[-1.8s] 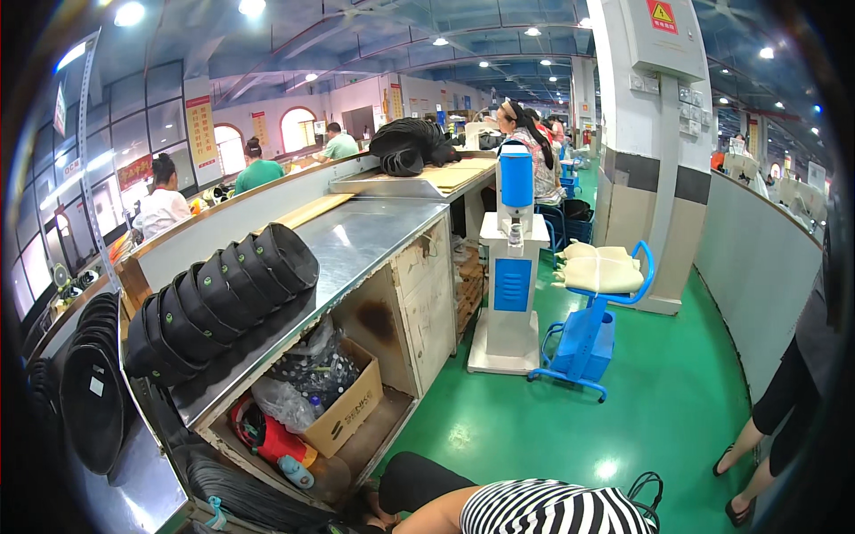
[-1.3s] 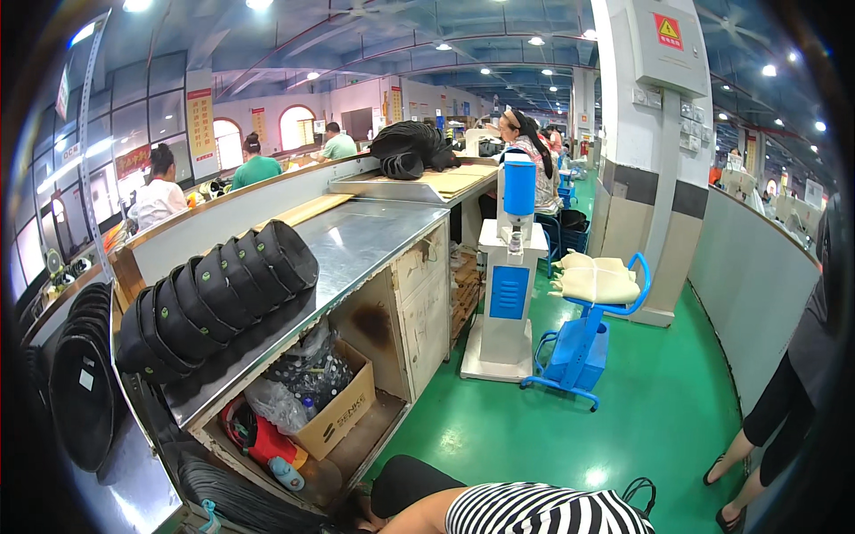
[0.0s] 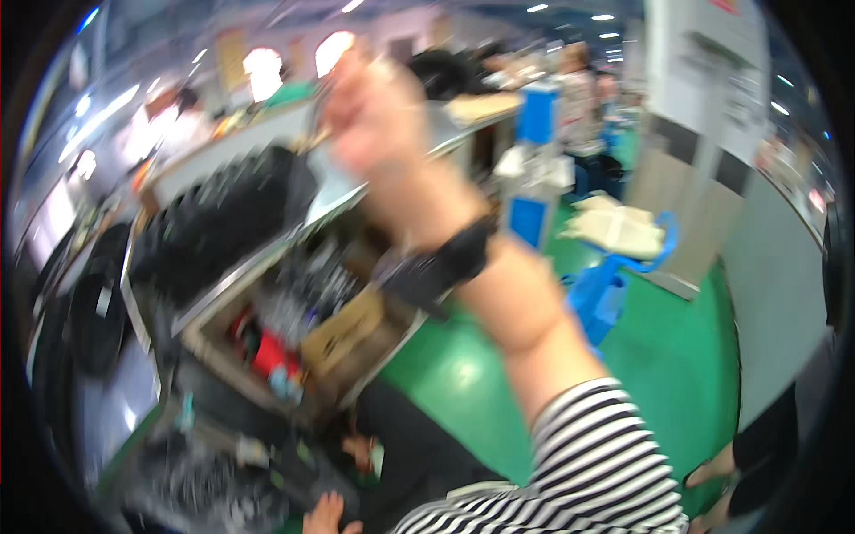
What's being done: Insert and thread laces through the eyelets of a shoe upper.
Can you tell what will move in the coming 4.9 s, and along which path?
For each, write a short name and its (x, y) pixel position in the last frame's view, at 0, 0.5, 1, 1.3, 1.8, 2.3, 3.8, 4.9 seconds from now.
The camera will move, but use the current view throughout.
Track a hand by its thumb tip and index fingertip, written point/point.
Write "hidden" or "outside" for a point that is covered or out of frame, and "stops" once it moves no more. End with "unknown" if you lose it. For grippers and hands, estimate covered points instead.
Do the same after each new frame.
grey and black shoe upper: (305, 474) (293, 479) (288, 472) (296, 473) (298, 471) (302, 477) (294, 453) (332, 482)
grey shoelace: hidden (271, 472) (335, 498) (331, 492) (324, 483) (316, 482) hidden (319, 479)
left hand: (357, 524)/(345, 504) (211, 507)/(214, 503) unknown
right hand: (345, 77)/(358, 85) (398, 162)/(386, 155) (331, 459)/(330, 459) (337, 464)/(343, 466) (337, 461)/(335, 460) (332, 459)/(320, 456) (290, 493)/(288, 488) (364, 370)/(360, 368)

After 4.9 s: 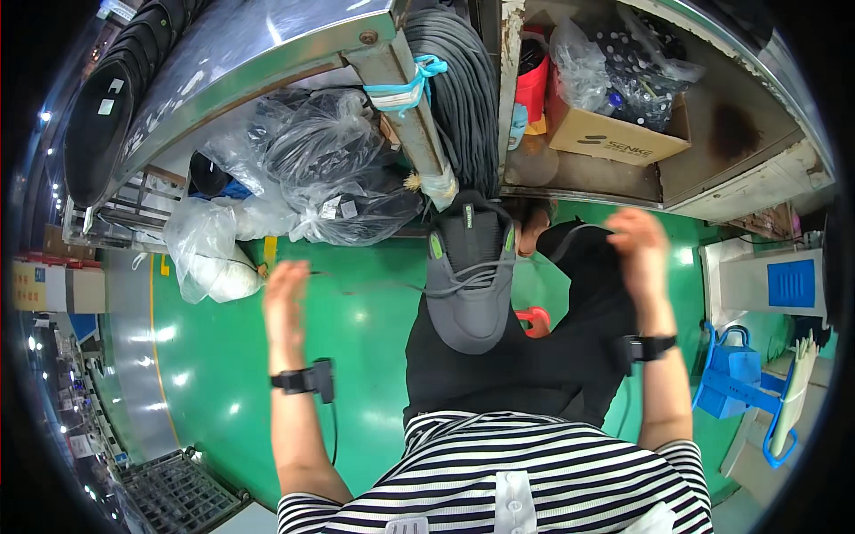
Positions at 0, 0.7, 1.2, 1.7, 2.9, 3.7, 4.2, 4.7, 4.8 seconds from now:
grey shoelace: (470, 276) (467, 277) (468, 276) (467, 277) (490, 276) (492, 277) (477, 277) stops
left hand: (295, 271)/(294, 264) (427, 273)/(424, 273) (431, 270)/(428, 273) (442, 268)/(442, 256) (468, 253)/(458, 230) (468, 251)/(470, 237) (466, 212)/(462, 212) (455, 268)/(456, 260) (456, 262)/(457, 253)
right hand: (634, 218)/(627, 207) (509, 259)/(513, 248) (511, 259)/(495, 237) (510, 256)/(509, 253) (461, 339)/(462, 333) (510, 266)/(510, 262) (490, 245)/(492, 237) (492, 244)/(485, 230) (485, 244)/(477, 227)

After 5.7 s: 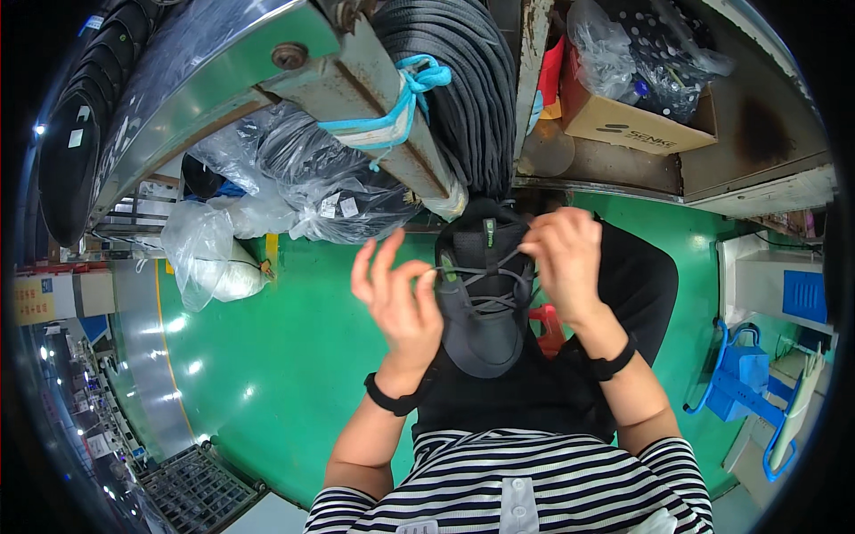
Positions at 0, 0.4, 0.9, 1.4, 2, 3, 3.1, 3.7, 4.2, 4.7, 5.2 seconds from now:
left hand: (431, 271)/(429, 275) (377, 236)/(380, 228) (469, 299)/(472, 281) (450, 300)/(448, 296) (457, 310)/(469, 302) (302, 295)/(287, 272) (325, 291)/(311, 266) (422, 294)/(432, 269) (427, 282)/(428, 276) (445, 278)/(442, 278) (436, 279)/(448, 262)
right hand: (529, 244)/(535, 239) (606, 213)/(601, 222) (513, 287)/(528, 292) (507, 298)/(518, 294) (506, 290)/(509, 284) (534, 274)/(537, 261) (542, 272)/(540, 257) (529, 269)/(529, 274) (524, 271)/(524, 266) (521, 275)/(514, 256) (505, 275)/(513, 266)

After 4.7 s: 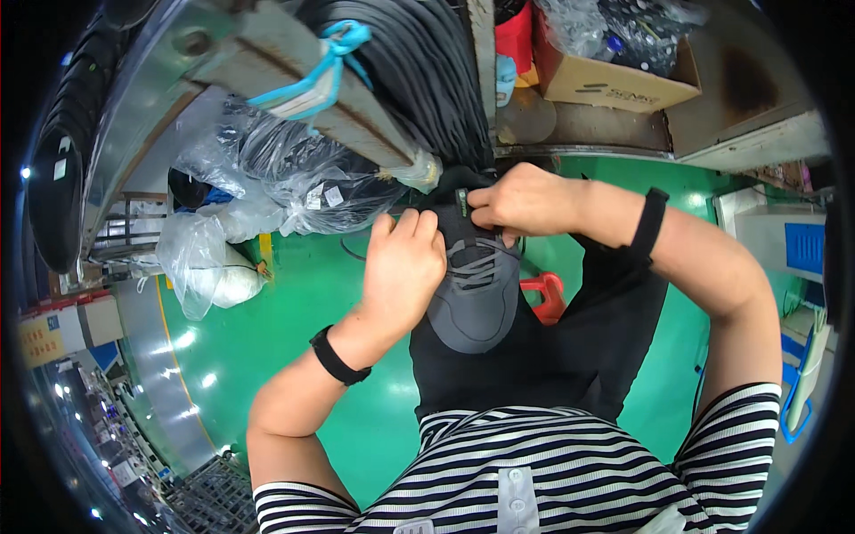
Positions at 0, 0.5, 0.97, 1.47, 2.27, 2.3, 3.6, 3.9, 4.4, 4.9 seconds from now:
grey and black shoe upper: (472, 264) (470, 266) (471, 266) (472, 264) (465, 258) (464, 259) (475, 261) (477, 261) (482, 262) (456, 328)
grey shoelace: (473, 263) (469, 263) (437, 261) (474, 257) (468, 255) (467, 256) (457, 272) (458, 272) (470, 257) (494, 288)
left hand: (428, 250)/(425, 250) (420, 254)/(430, 234) (440, 237)/(438, 240) (434, 246)/(432, 225) (414, 243)/(406, 244) (413, 244)/(405, 245) (425, 251)/(420, 230) (424, 247)/(414, 229) (414, 244)/(415, 219) (416, 316)/(439, 245)
right hand: (508, 241)/(497, 222) (491, 242)/(500, 233) (465, 263)/(470, 260) (543, 208)/(532, 183) (520, 225)/(523, 224) (519, 222)/(524, 221) (449, 237)/(460, 232) (436, 238)/(435, 233) (471, 193)/(467, 197) (532, 201)/(483, 179)

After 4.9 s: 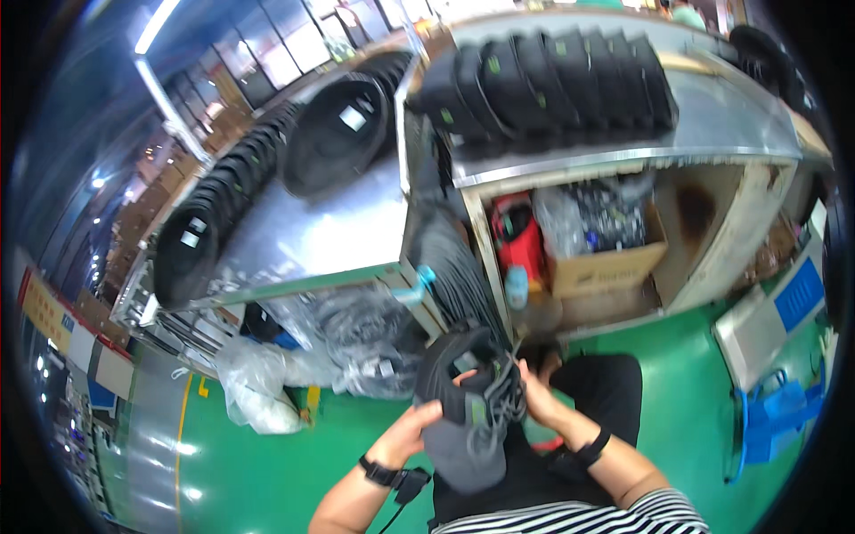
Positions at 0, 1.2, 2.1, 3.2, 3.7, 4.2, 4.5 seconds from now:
grey and black shoe upper: (468, 407) (352, 127) stops
grey and black shoe upper: (649, 83) (716, 74) (497, 403) (493, 411) (483, 421) stops
grey shoelace: hidden hidden hidden (461, 262) (522, 279) (575, 308) (509, 410)
left hand: (447, 402)/(464, 377) (401, 266)/(395, 221) (488, 375)/(473, 362) (488, 387)/(481, 367) (498, 384)/(509, 365) (532, 273)/(551, 282) (377, 339)/(402, 348)
right hand: (521, 356)/(496, 350) (704, 114)/(707, 120) (509, 370)/(522, 345) (467, 258)/(468, 252) (629, 301)/(619, 305) unknown

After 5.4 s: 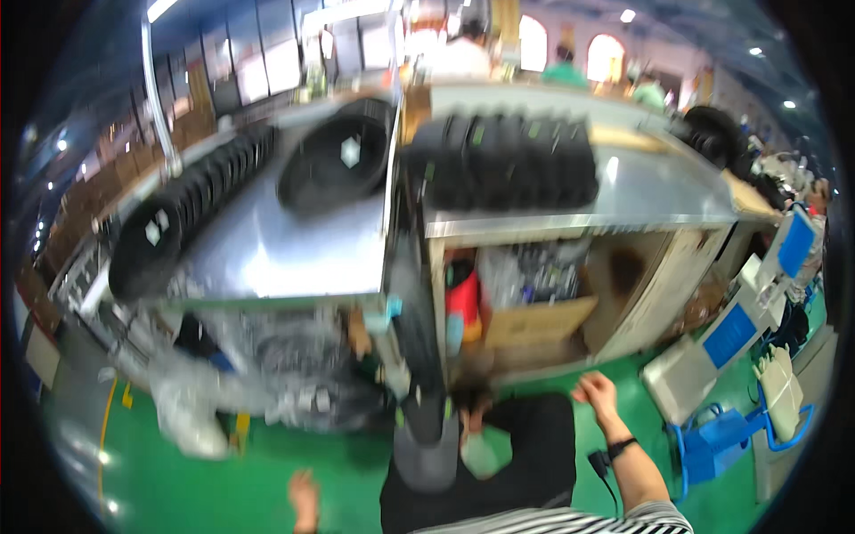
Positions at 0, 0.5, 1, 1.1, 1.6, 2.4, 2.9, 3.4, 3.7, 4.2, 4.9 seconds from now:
grey and black shoe upper: (426, 441) (433, 428) (436, 421) (439, 423) (437, 403) (432, 404) (435, 412) (433, 408) (432, 407) (434, 399) (449, 411)
grey shoelace: (512, 449) (541, 454) (441, 442) (438, 441) hidden hidden hidden hidden hidden hidden hidden
left hand: (315, 479)/(312, 479) (423, 454)/(422, 457) (424, 442)/(416, 450) (423, 444)/(413, 450) (416, 450)/(419, 437) (424, 431)/(422, 429) (430, 423)/(426, 423) (432, 426)/(427, 425) (432, 426)/(427, 426) (427, 419)/(424, 419) (402, 477)/(397, 472)
right hand: (593, 387)/(591, 385) (462, 447)/(466, 450) (463, 442)/(463, 438) (462, 445)/(458, 441) (456, 447)/(449, 434) (449, 430)/(450, 421) (448, 422)/(452, 419) (453, 427)/(454, 426) (452, 425)/(452, 422) (429, 422)/(431, 420) (416, 455)/(412, 462)

